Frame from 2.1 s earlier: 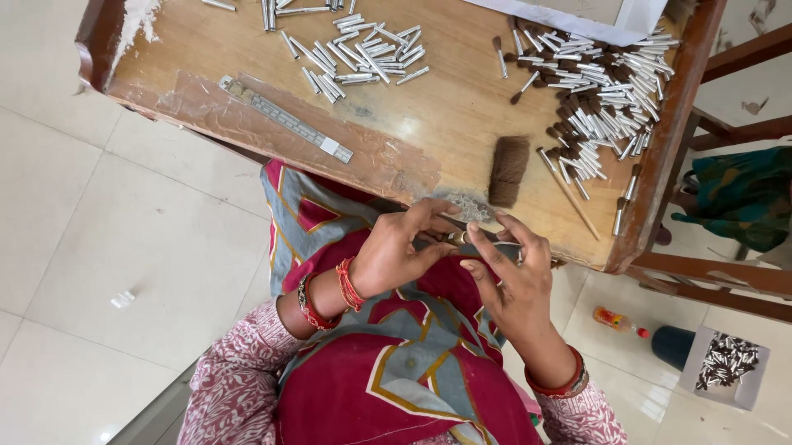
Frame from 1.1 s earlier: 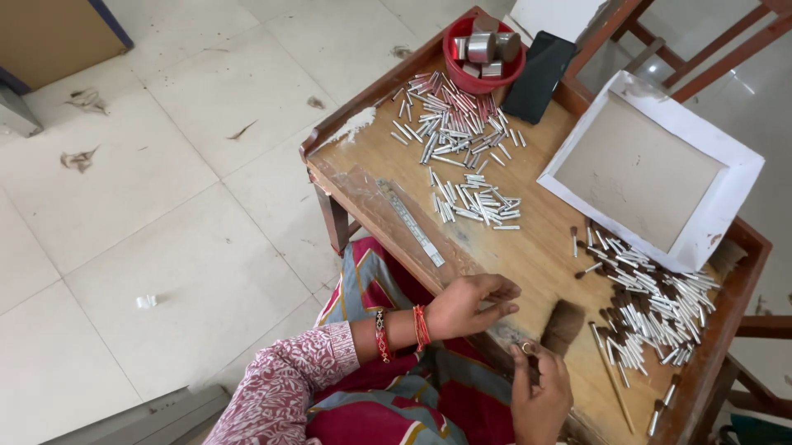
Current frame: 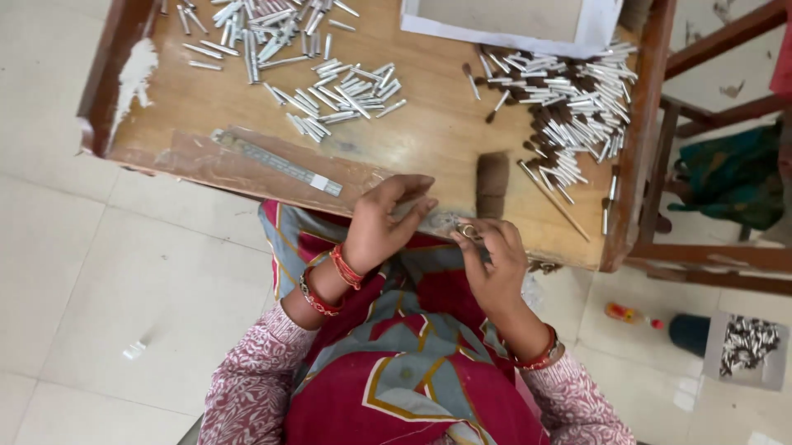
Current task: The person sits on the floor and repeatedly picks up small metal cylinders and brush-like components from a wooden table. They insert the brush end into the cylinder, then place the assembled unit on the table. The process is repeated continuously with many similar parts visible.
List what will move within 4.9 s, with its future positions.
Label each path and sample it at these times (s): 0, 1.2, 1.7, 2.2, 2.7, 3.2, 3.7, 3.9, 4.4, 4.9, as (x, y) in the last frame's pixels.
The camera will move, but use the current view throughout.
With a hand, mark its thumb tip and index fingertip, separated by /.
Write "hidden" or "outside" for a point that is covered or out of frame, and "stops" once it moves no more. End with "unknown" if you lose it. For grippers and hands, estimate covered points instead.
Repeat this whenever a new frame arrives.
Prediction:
small brass cup mold: (467, 230) (459, 228) (457, 228) (460, 232) (458, 225) (456, 218) stops
tuft of brown bristles: hidden (444, 230) (442, 230) (447, 231) (453, 232) (458, 233) (459, 242) (457, 244) (453, 247) (450, 260)
left hand: (430, 204)/(426, 180) (455, 245)/(451, 215) (458, 239)/(451, 220) (448, 243)/(450, 226) (441, 245)/(442, 229) (441, 240)/(441, 229) (444, 239)/(461, 248) (447, 246)/(459, 247) (437, 245)/(440, 246) (448, 263)/(450, 263)
right hand: (459, 234)/(465, 223) (465, 243)/(465, 220) (463, 241)/(464, 225) (459, 242)/(465, 222) (457, 231)/(459, 222) (485, 226)/(484, 213) (472, 244)/(471, 235) (468, 247)/(467, 239) (461, 280)/(456, 264) (462, 270)/(457, 250)

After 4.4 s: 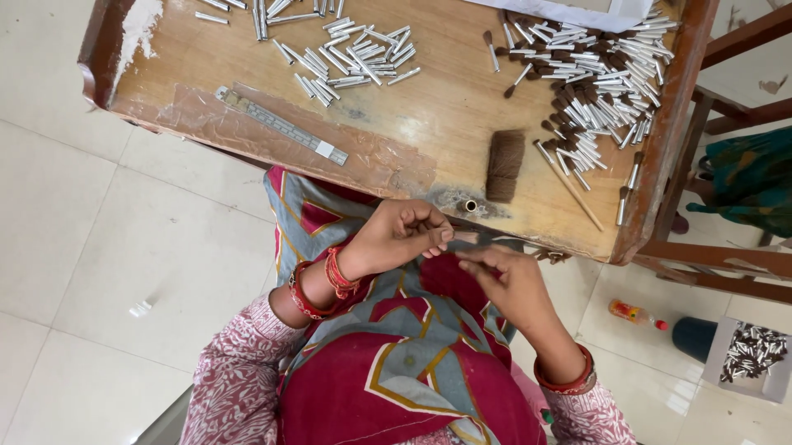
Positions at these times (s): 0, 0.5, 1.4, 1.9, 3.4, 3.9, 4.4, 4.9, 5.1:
silver metal ferrule: hidden hidden hidden (468, 173) (470, 252) (468, 256) (461, 246) stops
tuft of brown bristles: (460, 236) (457, 250) (469, 248) (480, 251) (477, 255) (474, 260) (468, 250) hidden hidden
left hand: (444, 234)/(447, 235) (455, 252)/(457, 253) (400, 47)/(399, 40) (459, 181)/(456, 170) (455, 236)/(460, 233) (454, 243)/(458, 242) (450, 235)/(450, 231) stops
right hand: (467, 270)/(462, 253) (469, 261)/(465, 240) (484, 252)/(484, 241) (501, 247)/(501, 235) (483, 258)/(488, 248) (477, 261)/(483, 251) (472, 256)/(474, 239) (474, 262)/(475, 238) (473, 265)/(473, 240)

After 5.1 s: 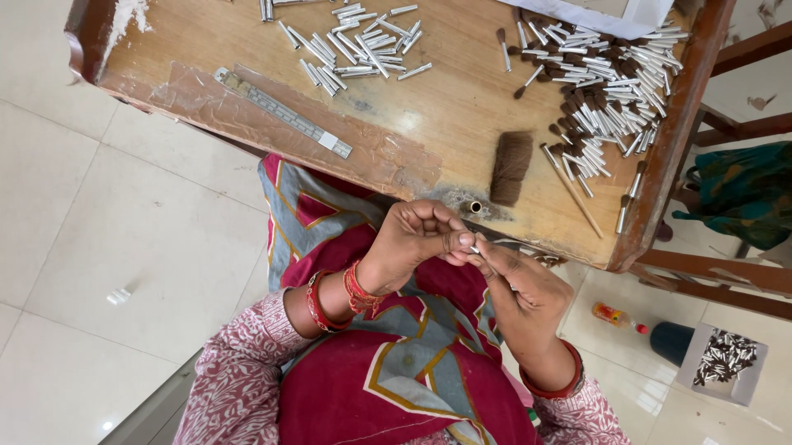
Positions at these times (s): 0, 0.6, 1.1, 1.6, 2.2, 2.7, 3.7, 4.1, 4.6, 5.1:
thin wooden stick with metal tip: (572, 190) (572, 190) (572, 190) (572, 190) (572, 190) (548, 198) (510, 251) (510, 255) (543, 229) (572, 206)
silver metal ferrule: (473, 248) (476, 248) (477, 250) (477, 243) (472, 239) (444, 194) (472, 200) (475, 208) (478, 208) (472, 224)
tuft of brown bristles: hidden hidden hidden (491, 245) (495, 253) hidden hidden (464, 189) hidden hidden
left hand: (462, 236)/(463, 232) (463, 241)/(461, 232) (463, 242)/(465, 237) (459, 237)/(460, 229) (465, 246)/(472, 234) (445, 203)/(448, 197) (462, 201)/(467, 193) (467, 212)/(469, 200) (472, 222)/(474, 205) (463, 242)/(465, 226)
right hand: (483, 262)/(486, 236) (490, 263)/(492, 238) (490, 261)/(495, 240) (468, 275)/(500, 237) (493, 250)/(511, 234) (547, 204)/(563, 195) (502, 249)/(497, 220) (493, 244)/(494, 221) (539, 199)/(546, 189) (482, 227)/(483, 217)

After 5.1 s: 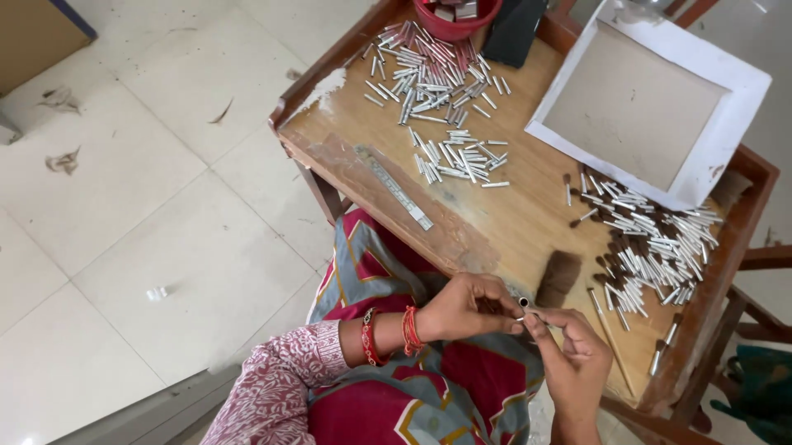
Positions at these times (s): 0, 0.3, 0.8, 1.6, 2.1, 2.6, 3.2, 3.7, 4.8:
steel ruler: (395, 188) (395, 188) (395, 188) (444, 230) (448, 234) (448, 233) (458, 222) stops
silver metal ferrule: (525, 318) (525, 323) (510, 315) (494, 304) (486, 293) (483, 291) hidden hidden hidden
tuft of brown bristles: hidden hidden (518, 303) (486, 293) (478, 283) (477, 281) hidden hidden hidden
left hand: (514, 331)/(518, 318) (516, 336)/(521, 321) (481, 337)/(502, 333) (457, 291)/(469, 256) (451, 290)/(470, 263) (449, 287)/(470, 264) (557, 274)/(575, 244) (558, 296)/(588, 267) (553, 291)/(592, 262)
right hand: (532, 324)/(535, 315) (536, 322)/(539, 316) (505, 329)/(504, 325) (495, 312)/(500, 298) (488, 303)/(491, 290) (485, 302)/(488, 287) (610, 324)/(606, 307) (576, 338)/(562, 316) (563, 319)/(568, 315)

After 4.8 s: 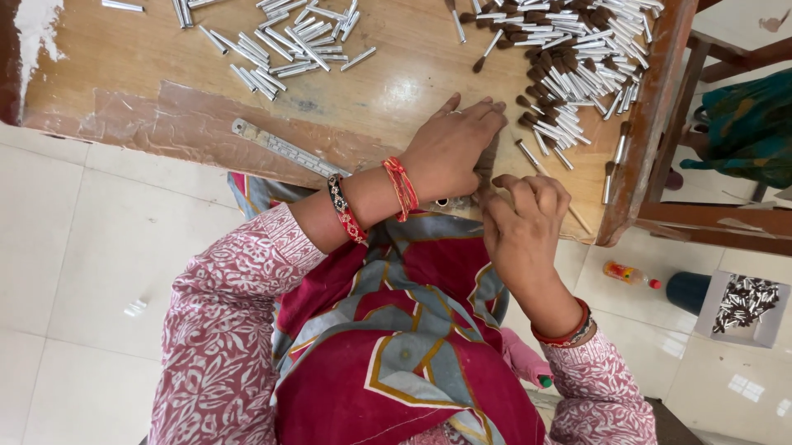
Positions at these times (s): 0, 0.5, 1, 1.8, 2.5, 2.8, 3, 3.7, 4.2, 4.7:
small brass cup mold: (442, 201) (442, 201) (442, 201) (442, 201) (442, 201) (442, 201) (442, 201) (442, 201) (456, 210) (453, 214)
tuft of brown bristles: hidden (470, 201) (471, 188) (474, 213) (464, 236) (460, 247) (458, 249) (487, 258) (466, 215) (450, 219)
left hand: (469, 172)/(501, 120) (482, 160)/(503, 109) (476, 159)/(503, 115) (487, 163)/(511, 108) (428, 235)/(424, 218) (449, 255)/(453, 244) (451, 252)/(449, 247) (435, 234)/(435, 234) (441, 219)/(450, 202) (439, 221)/(449, 205)
right hand: (485, 205)/(488, 200) (488, 215)/(480, 207) (480, 196)/(481, 181) (483, 222)/(483, 208) (481, 234)/(477, 224) (470, 255)/(467, 248) (465, 257)/(464, 247) (478, 252)/(482, 246) (477, 218)/(475, 211) (460, 224)/(461, 204)

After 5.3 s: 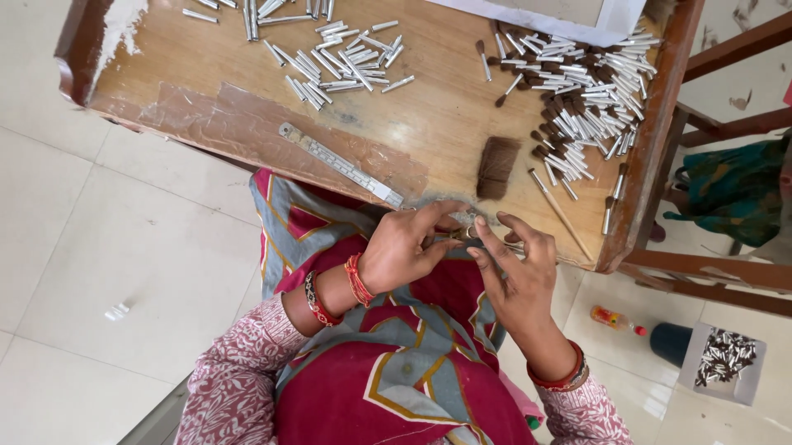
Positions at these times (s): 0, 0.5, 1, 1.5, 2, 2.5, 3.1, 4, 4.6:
small brass cup mold: (464, 232) (461, 230) (467, 219) (470, 221) (470, 219) (468, 218) (470, 216) (477, 215) (479, 210)
tuft of brown bristles: (448, 232) (447, 229) hidden hidden hidden (454, 219) (457, 217) (468, 222) (476, 226)
left hand: (448, 244)/(461, 200) (449, 242)/(462, 197) (419, 100)/(417, 93) (396, 113)/(408, 100) (339, 127)/(345, 117) (465, 245)/(455, 215) (470, 238)/(458, 214) (461, 227)/(464, 210) (471, 238)/(465, 208)
right hand: (471, 250)/(478, 220) (466, 238)/(472, 220) (465, 225)/(472, 213) (464, 226)/(470, 211) (462, 225)/(471, 212) (475, 228)/(477, 207) (475, 228)/(478, 208) (472, 223)/(479, 204) (500, 225)/(499, 217)

